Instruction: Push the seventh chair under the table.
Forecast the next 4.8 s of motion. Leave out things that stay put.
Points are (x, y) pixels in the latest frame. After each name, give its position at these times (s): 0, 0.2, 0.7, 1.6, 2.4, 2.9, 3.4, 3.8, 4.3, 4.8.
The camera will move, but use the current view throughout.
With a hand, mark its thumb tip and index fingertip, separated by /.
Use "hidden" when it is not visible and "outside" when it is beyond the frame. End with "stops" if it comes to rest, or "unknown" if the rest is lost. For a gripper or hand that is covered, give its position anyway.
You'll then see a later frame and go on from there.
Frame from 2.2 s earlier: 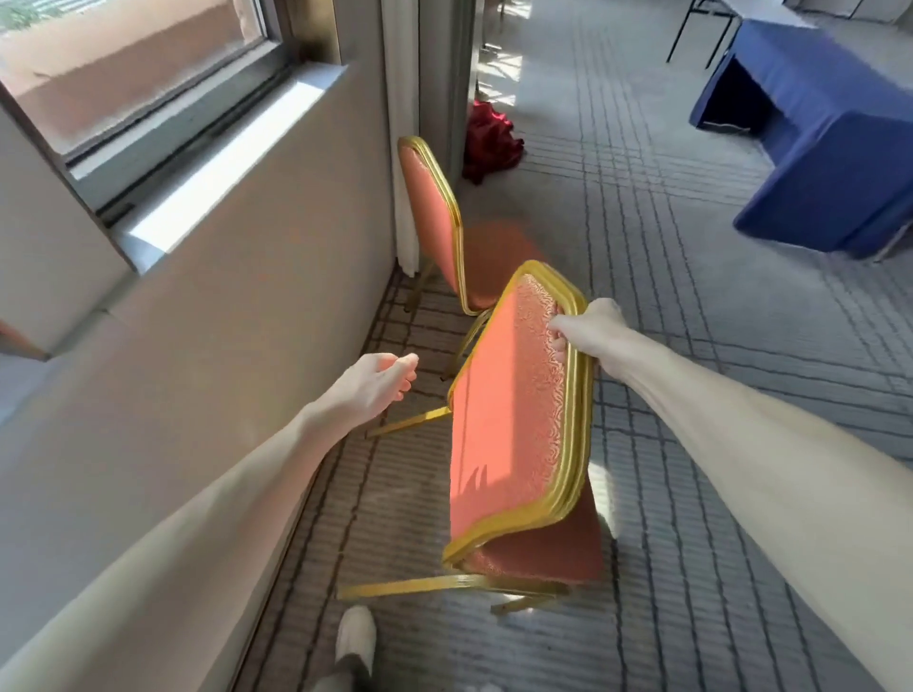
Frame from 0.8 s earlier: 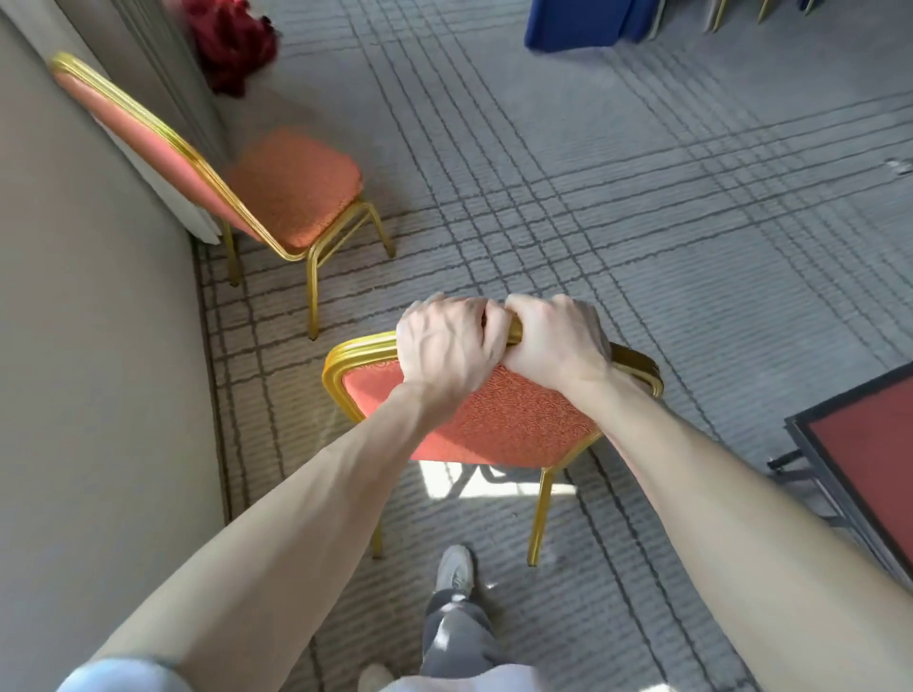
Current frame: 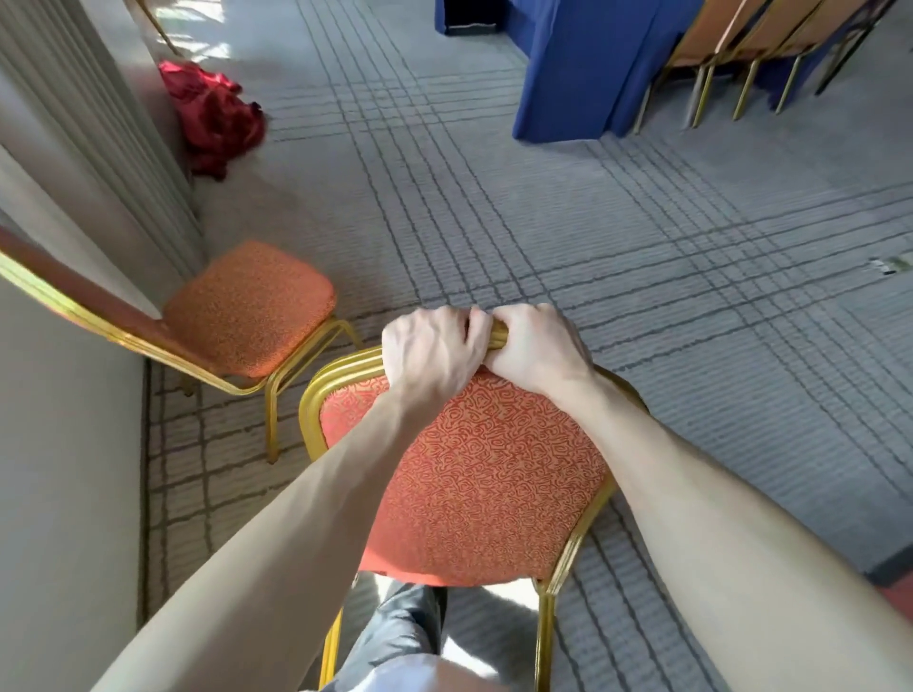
orange banquet chair with gold frame: (471, 507) (471, 412) (533, 291) (631, 157) (635, 90) (669, 28) (686, 33) (694, 13) outside outside
left hand: (475, 306)/(453, 345) (487, 247)/(470, 275) (588, 152)/(560, 181) (657, 73)/(640, 95) (652, 33)/(641, 47) outside (687, 5)/(678, 19) outside outside outside
right hand: (478, 338)/(496, 339) (472, 288)/(492, 282) (558, 187)/(586, 190) (649, 87)/(660, 94) (642, 45)/(655, 49) (675, 6)/(686, 7) (685, 20)/(690, 26) outside outside outside

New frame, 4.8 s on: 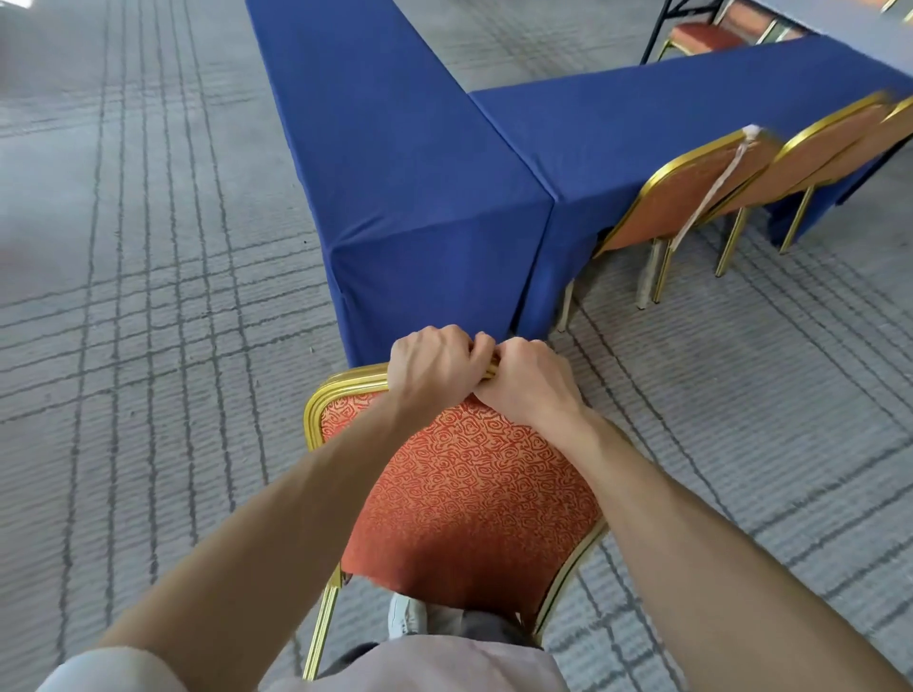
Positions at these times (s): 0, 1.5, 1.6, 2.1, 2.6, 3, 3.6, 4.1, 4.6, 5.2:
orange banquet chair with gold frame: (459, 507) (521, 383) (527, 404) (558, 416) (552, 345) (522, 323) (509, 309) (542, 296) (568, 295) (559, 293)
left hand: (472, 332)/(449, 368) (550, 403)/(534, 435) (558, 426)/(547, 456) (553, 433)/(558, 460) (523, 342)/(521, 379) (516, 316)/(513, 348) (537, 311)/(524, 337) (555, 315)/(546, 340) (558, 323)/(546, 356) (515, 328)/(529, 348)
right hand: (466, 367)/(494, 378) (553, 430)/(573, 429) (559, 451)/(576, 447) (562, 456)/(574, 456) (539, 379)/(551, 375) (529, 340)/(552, 338) (539, 338)/(551, 335) (561, 341)/(569, 334) (552, 360)/(560, 346) (547, 356)/(562, 353)

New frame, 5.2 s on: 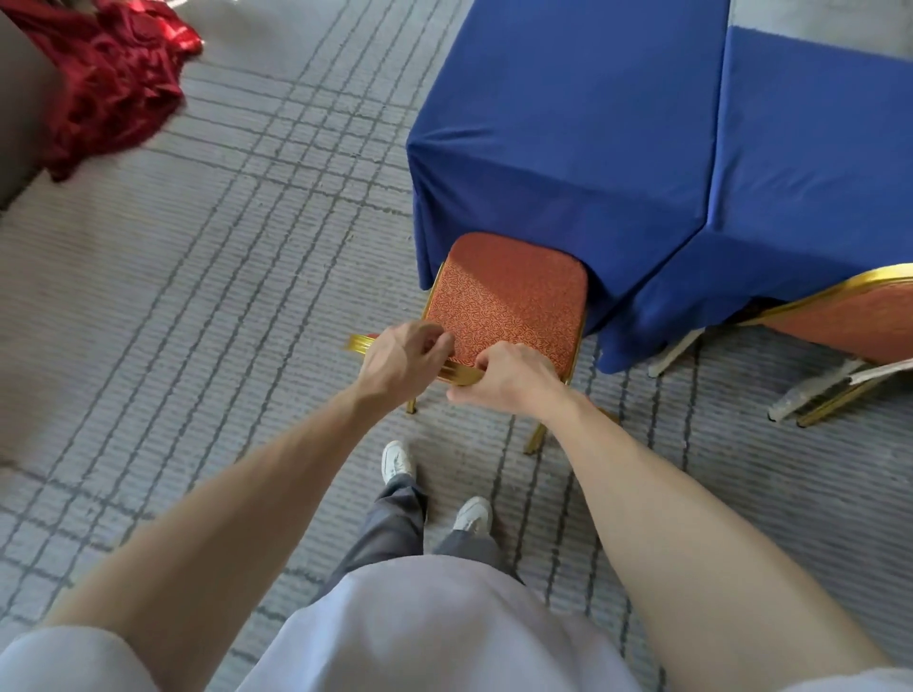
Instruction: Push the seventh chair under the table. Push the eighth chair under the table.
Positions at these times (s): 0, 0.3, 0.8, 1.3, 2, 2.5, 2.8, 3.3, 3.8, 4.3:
orange banquet chair with gold frame: (492, 328) (495, 330) (396, 335) stops
left hand: (446, 333)/(435, 364) (432, 340)/(428, 359) (141, 387)/(168, 388) outside outside outside outside outside outside outside
right hand: (450, 386)/(482, 396) (429, 387)/(462, 371) (179, 372)/(224, 341) outside outside outside outside outside outside outside

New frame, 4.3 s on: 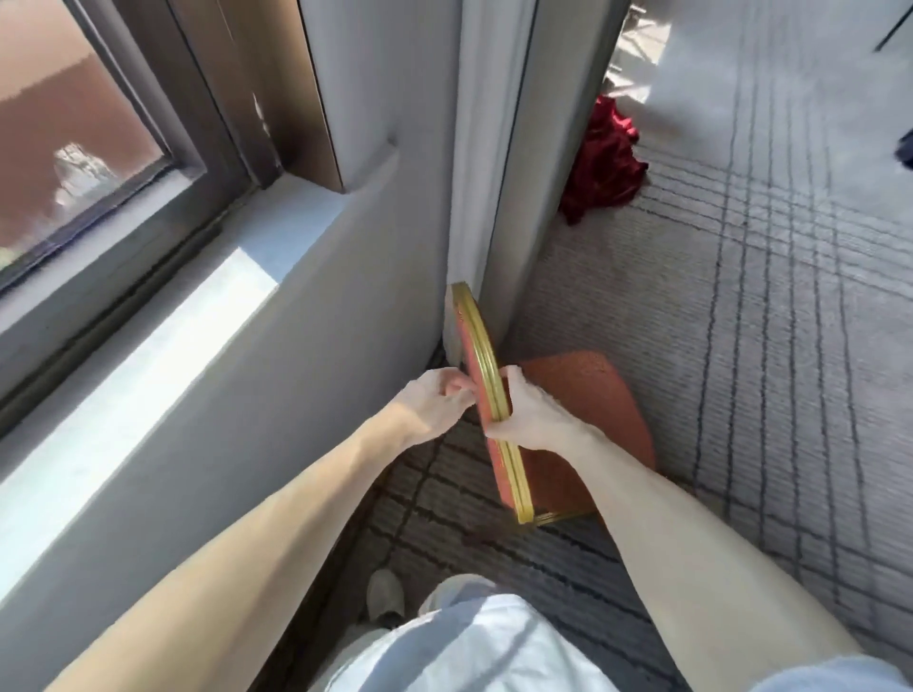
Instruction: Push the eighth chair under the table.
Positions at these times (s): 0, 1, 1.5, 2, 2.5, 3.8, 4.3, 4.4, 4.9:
orange banquet chair with gold frame: (535, 428) (609, 395) (662, 386) (723, 388) (790, 320) (853, 269) (865, 260) (865, 259) (902, 232)
left hand: (470, 390)/(478, 389) (758, 251)/(755, 255) (911, 230)/(881, 254) outside outside outside outside outside outside
right hand: (483, 429)/(498, 378) (757, 302)/(763, 285) (873, 243)/(893, 244) outside outside outside outside outside outside

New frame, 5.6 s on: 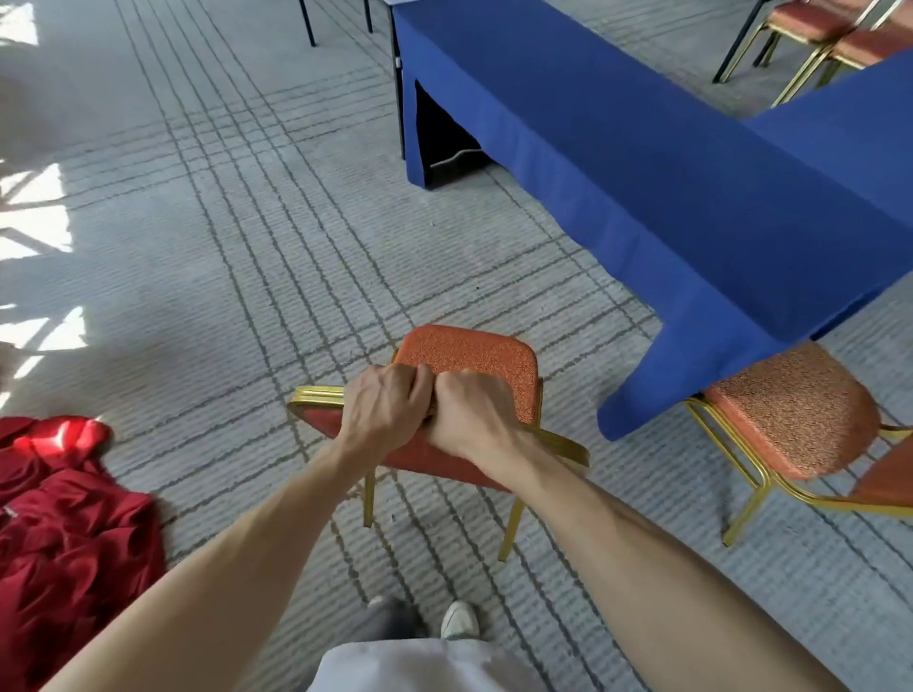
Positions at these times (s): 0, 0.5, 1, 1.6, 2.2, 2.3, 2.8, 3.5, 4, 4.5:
orange banquet chair with gold frame: (449, 421) (408, 288) (441, 201) (512, 144) (547, 168) (541, 176) (537, 181) (624, 186) (627, 182) (657, 182)
left hand: (422, 359)/(405, 401) (456, 213)/(437, 246) (499, 144)/(476, 161) (568, 112)/(562, 121) (585, 173)/(569, 196) (575, 197)/(559, 196) (580, 191)/(577, 203) (624, 200)/(613, 213) (631, 190)/(620, 201) (676, 183)/(650, 195)
right hand: (423, 402)/(439, 408) (443, 254)/(464, 261) (488, 178)/(501, 181) (557, 121)/(573, 117) (573, 191)/(578, 210) (569, 213)/(575, 219) (566, 210)/(571, 217) (615, 206)/(624, 227) (617, 204)/(630, 219) (661, 202)/(664, 209)

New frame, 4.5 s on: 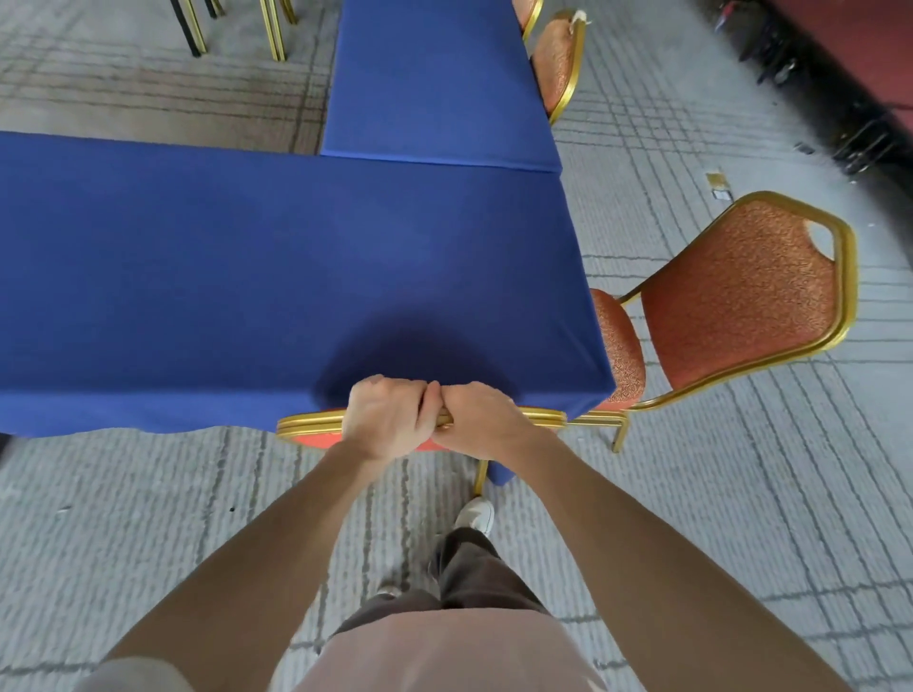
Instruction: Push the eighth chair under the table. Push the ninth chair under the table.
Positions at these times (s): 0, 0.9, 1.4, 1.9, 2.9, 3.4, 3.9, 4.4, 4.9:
orange banquet chair with gold frame: (424, 432) (442, 387) (375, 394) hidden hidden hidden hidden hidden hidden
left hand: (425, 381)/(410, 419) (419, 364)/(412, 384) (79, 482)/(97, 508) unknown
right hand: (433, 417)/(443, 418) (427, 408)/(436, 392) (81, 449)/(84, 445) outside unknown

